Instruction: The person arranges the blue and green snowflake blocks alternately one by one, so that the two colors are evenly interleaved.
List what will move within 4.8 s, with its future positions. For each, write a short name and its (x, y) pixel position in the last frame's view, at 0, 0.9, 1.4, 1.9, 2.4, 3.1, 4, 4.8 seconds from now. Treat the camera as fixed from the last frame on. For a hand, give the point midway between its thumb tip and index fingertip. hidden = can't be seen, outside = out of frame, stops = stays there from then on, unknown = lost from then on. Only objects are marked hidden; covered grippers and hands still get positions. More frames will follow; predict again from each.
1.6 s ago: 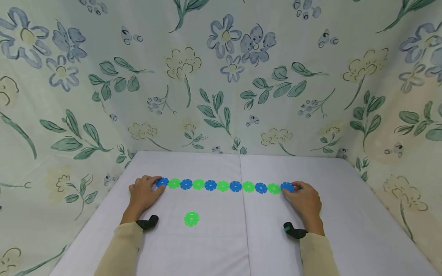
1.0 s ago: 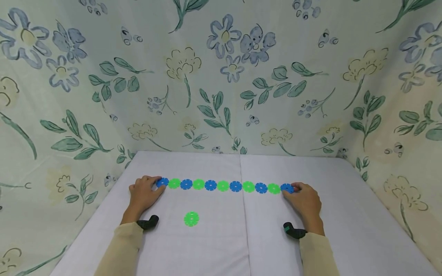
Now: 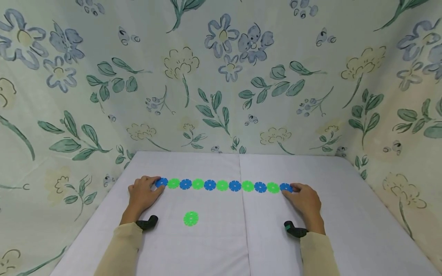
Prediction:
right hand: (293, 190) (294, 188) (294, 181) (291, 170) (270, 164) (247, 163) (212, 181) (195, 203)

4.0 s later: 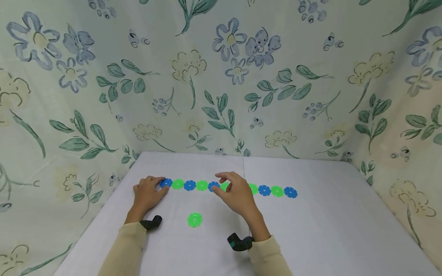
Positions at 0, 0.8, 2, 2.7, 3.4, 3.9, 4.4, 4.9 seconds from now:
right hand: (217, 183) (199, 204) (197, 219) stops

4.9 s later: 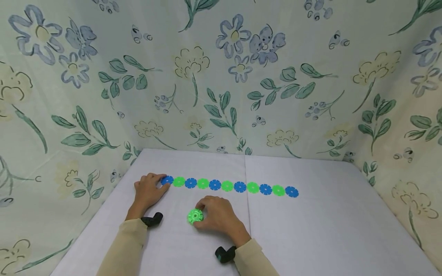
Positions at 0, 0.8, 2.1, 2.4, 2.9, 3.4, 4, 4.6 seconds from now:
green snowflake block: (195, 216) (196, 209) (229, 187) (244, 180) (264, 173) (287, 175) (301, 177) (309, 182)
right hand: (198, 218) (199, 210) (233, 190) (248, 182) (270, 175) (294, 177) (307, 179) (316, 184)

